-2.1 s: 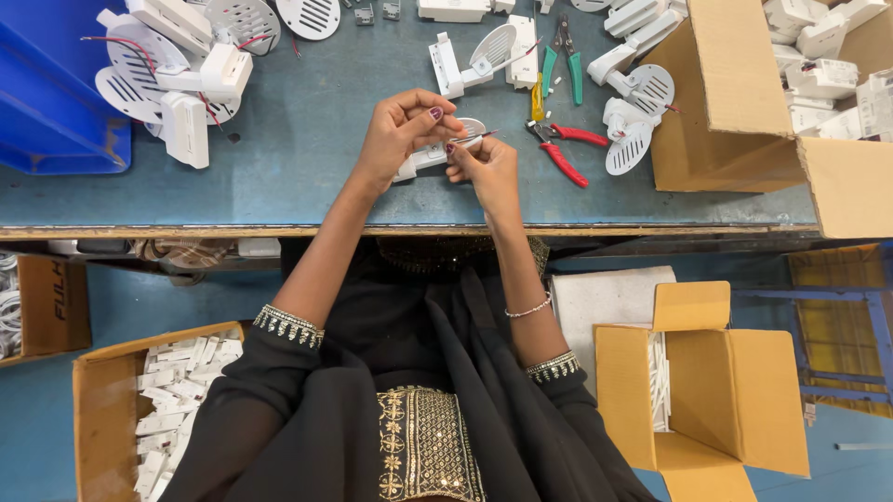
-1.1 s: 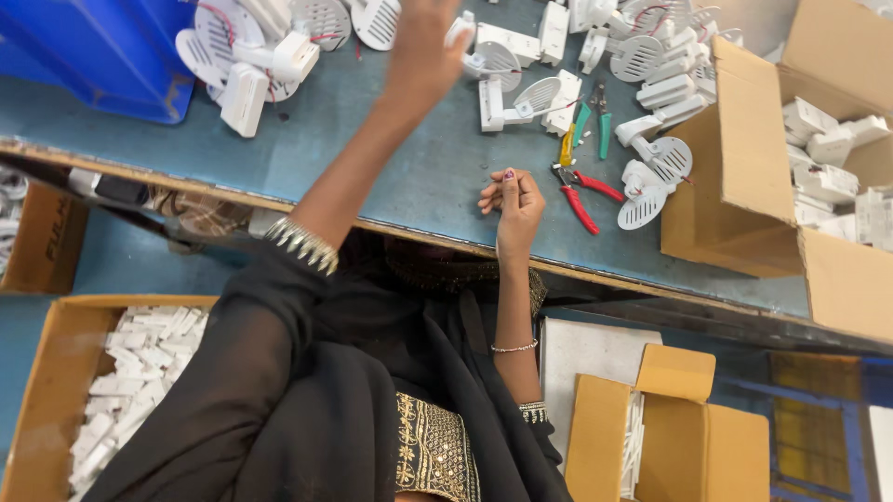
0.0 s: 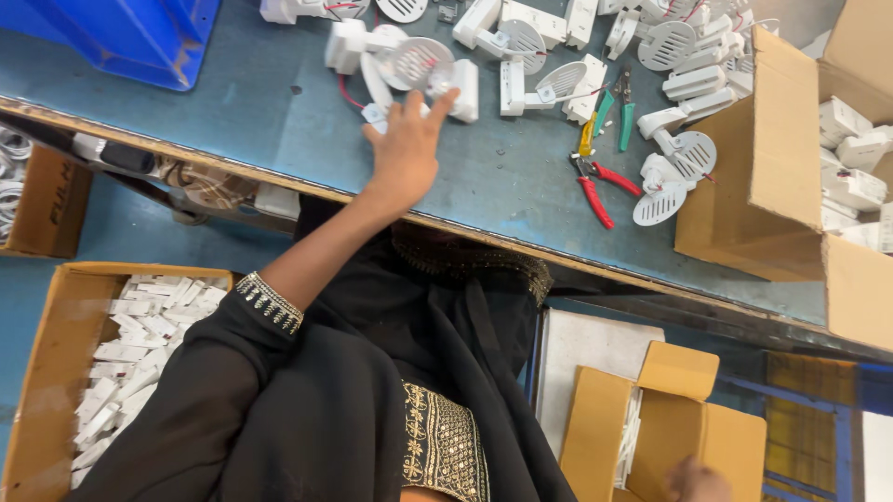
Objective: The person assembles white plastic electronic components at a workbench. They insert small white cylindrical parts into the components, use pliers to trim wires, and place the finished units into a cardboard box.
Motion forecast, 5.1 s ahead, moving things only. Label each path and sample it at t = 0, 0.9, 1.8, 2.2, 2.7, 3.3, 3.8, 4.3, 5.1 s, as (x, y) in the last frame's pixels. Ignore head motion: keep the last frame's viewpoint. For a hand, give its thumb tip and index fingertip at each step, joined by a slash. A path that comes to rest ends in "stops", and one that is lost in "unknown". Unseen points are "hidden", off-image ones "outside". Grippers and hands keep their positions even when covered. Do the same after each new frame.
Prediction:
white light fixture with slotted disc: (386, 116) (368, 145) (479, 185) (461, 152) (484, 149) (486, 149) (472, 148) (510, 157) (497, 138)
white light fixture with slotted disc: (440, 77) (472, 89) stops
white light fixture with slotted disc: (363, 56) (423, 57) stops
thin white sleeve tube: hidden hidden (519, 184) (537, 193) (591, 191) (589, 169) (583, 180) (579, 186) (529, 153)
left hand: (421, 149)/(453, 90) (358, 168)/(368, 105) (470, 171)/(484, 154) (506, 152)/(528, 131) (536, 185)/(540, 180) (536, 185)/(543, 180) (534, 194)/(533, 168) (523, 152)/(512, 148) (500, 135)/(493, 137)
right hand: (706, 438)/(693, 442) (637, 444)/(639, 449) (505, 183)/(499, 184) (536, 159)/(523, 166) (632, 174)/(624, 154) (624, 158)/(614, 153) (560, 183)/(553, 171) (551, 186)/(550, 174) (491, 152)/(491, 156)

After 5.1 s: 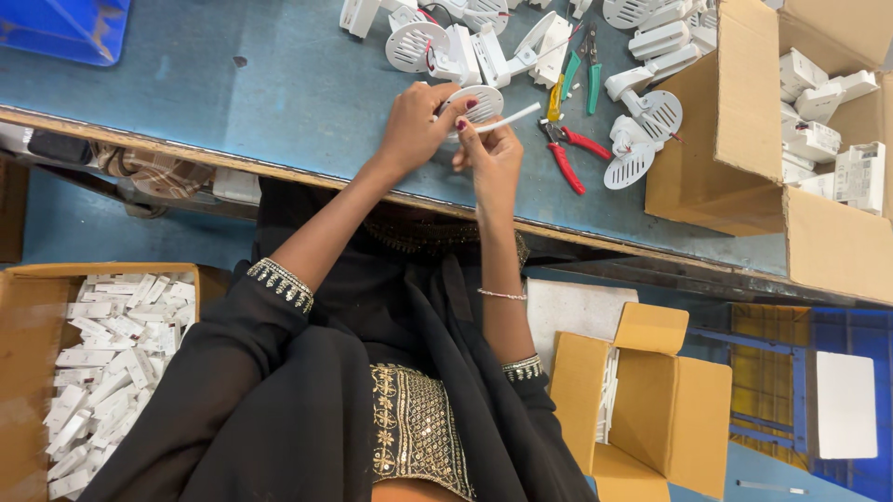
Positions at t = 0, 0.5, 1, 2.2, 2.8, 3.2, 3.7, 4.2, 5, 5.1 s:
white light fixture with slotted disc: (469, 107) (468, 106) (468, 104) (616, 87) (587, 90) stops
white light fixture with slotted disc: (433, 52) (433, 52) (433, 52) (457, 51) (409, 91) (483, 140) (485, 137) (437, 106) (432, 126) (431, 127)
thin white sleeve tube: (502, 121) (491, 126) (484, 132) hidden hidden hidden hidden hidden hidden hidden
thin white sleeve tube: hidden hidden hidden hidden hidden hidden (629, 385) (674, 397) (556, 162) (557, 162)
left hand: (472, 104)/(465, 107) (472, 102)/(463, 106) (471, 101)/(460, 110) (461, 57)/(460, 10) (400, 97)/(402, 82) (485, 127)/(498, 133) (468, 130)/(462, 95) (446, 69)/(454, 72) (489, 172)/(498, 168) (490, 174)/(495, 168)
right hand: (463, 122)/(463, 127) (464, 121)/(467, 124) (464, 123)/(463, 131) (600, 117)/(628, 100) (682, 379)/(687, 384) (595, 397)/(595, 402) (625, 400)/(624, 405) (658, 405)/(655, 408) (528, 169)/(526, 163) (529, 170)/(527, 164)

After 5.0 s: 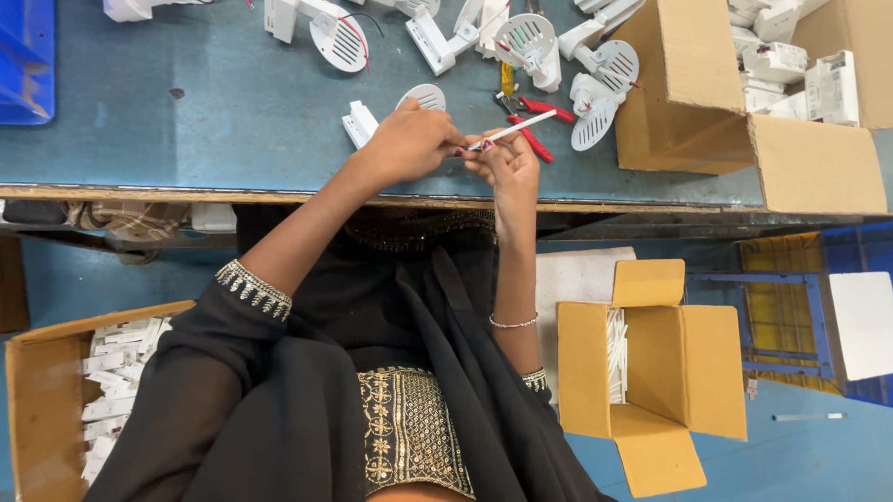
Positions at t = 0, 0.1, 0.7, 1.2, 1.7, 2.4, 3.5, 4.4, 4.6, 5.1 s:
white light fixture with slotted disc: (391, 117) (389, 118) (391, 116) (391, 114) (404, 137) (404, 117) (362, 130) (362, 136) stops
thin white sleeve tube: (515, 128) (515, 128) (524, 128) (514, 121) (530, 166) (508, 140) (435, 108) (426, 107) (423, 121) (412, 128)
left hand: (453, 152)/(461, 146) (453, 153)/(458, 146) (459, 150)/(463, 153) (462, 151)/(465, 149) (491, 190)/(514, 142) (468, 93)/(467, 69) (390, 98)/(394, 108) (389, 105)/(393, 104) (386, 100)/(386, 123) (384, 102)/(385, 124)
right hand: (488, 140)/(486, 135) (488, 141)/(487, 135) (505, 133)/(502, 130) (492, 132)/(491, 135) (470, 191)/(470, 179) (463, 169)/(462, 157) (398, 125)/(403, 129) (391, 120)/(401, 133) (393, 131)/(394, 124) (393, 130)/(394, 131)

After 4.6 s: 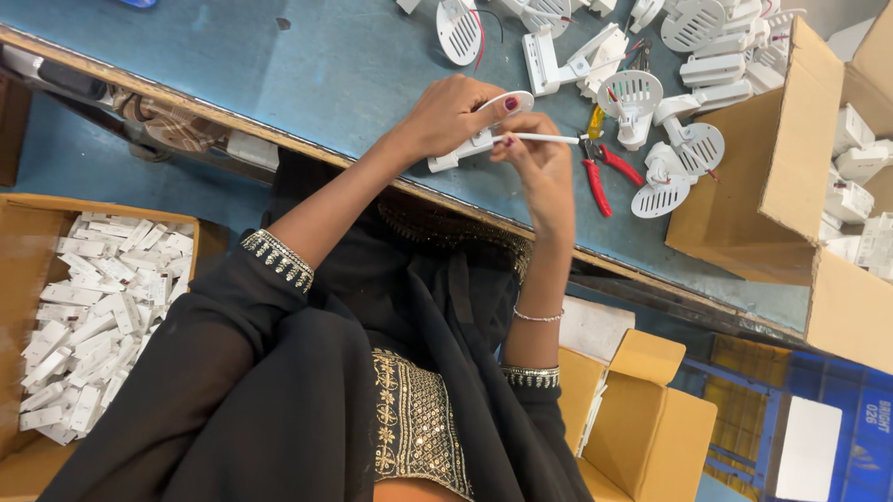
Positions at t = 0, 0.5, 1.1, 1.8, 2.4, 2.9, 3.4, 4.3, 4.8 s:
white light fixture with slotted disc: (483, 131) (479, 133) (480, 134) (477, 142) (479, 144) (487, 123) (679, 184) (677, 111) (677, 111)
white light fixture with slotted disc: (449, 24) (449, 24) (449, 24) (449, 24) (449, 24) (449, 24) outside (483, 116) (477, 135)
thin white sleeve tube: (539, 138) (523, 139) (521, 139) (512, 146) (511, 148) (525, 111) (727, 181) hidden hidden
left hand: (517, 105)/(494, 123) (515, 107)/(493, 123) (517, 110)/(479, 129) (519, 117)/(497, 132) (521, 124)/(496, 132) (517, 82)/(517, 88) (509, 26)/outside (519, 93)/(510, 90) (543, 102)/(537, 118)
right hand: (507, 136)/(506, 128) (505, 135)/(503, 135) (511, 145)/(508, 132) (514, 150)/(512, 139) (537, 147)/(534, 141) (489, 146)/(516, 123) (681, 183)/(718, 185) (664, 416)/(668, 419) (586, 398)/(583, 402)

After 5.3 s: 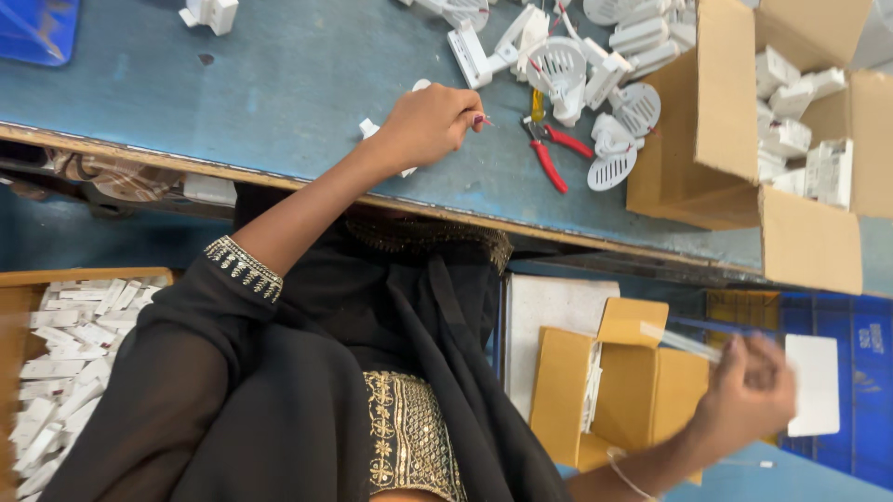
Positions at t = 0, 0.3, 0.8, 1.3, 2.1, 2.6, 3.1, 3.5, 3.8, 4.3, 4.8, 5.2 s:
white light fixture with slotted disc: (392, 131) (394, 133) (393, 135) (388, 132) (382, 138) (382, 137) (381, 139) (379, 144) stops
thin white sleeve tube: (684, 343) (547, 179) (495, 157) (507, 146) (522, 145) (518, 144) (521, 138) (506, 114) (495, 88) (482, 77) (474, 102) (477, 114)
left hand: (476, 113)/(474, 126) (479, 122)/(475, 134) (476, 121)/(475, 135) (472, 116)/(470, 132) (468, 125)/(465, 136) (469, 127)/(469, 137) (473, 129)/(469, 136) (471, 96)/(477, 70) (460, 86)/(477, 58) (457, 84)/(474, 57) (462, 89)/(472, 57) (458, 95)/(471, 65)
right hand: (728, 349)/(743, 345) (573, 153)/(613, 124) (496, 161)/(536, 121) (516, 136)/(525, 140) (529, 139)/(516, 137) (523, 138)/(513, 134) (507, 137)/(501, 127) (472, 123)/(468, 119) (454, 106)/(453, 110) (449, 102)/(453, 113) (438, 122)/(438, 134) (452, 125)/(446, 123)

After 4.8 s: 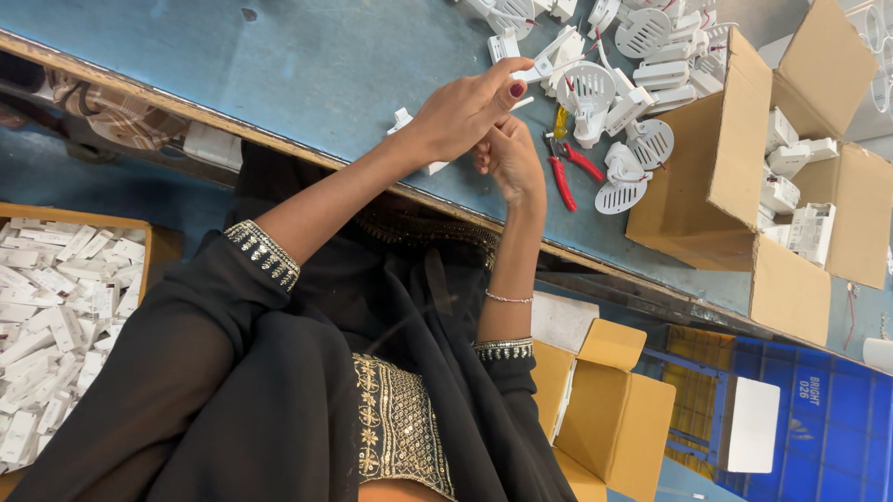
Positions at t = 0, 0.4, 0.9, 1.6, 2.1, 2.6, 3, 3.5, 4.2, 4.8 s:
right hand: (477, 118)/(474, 130) (490, 124)/(483, 121) (512, 119)/(500, 107) (502, 120)/(493, 111) (489, 116)/(477, 120) (486, 123)/(479, 113) (482, 116)/(476, 121) (482, 124)/(475, 127) (501, 115)/(489, 113) (490, 111)/(482, 99)

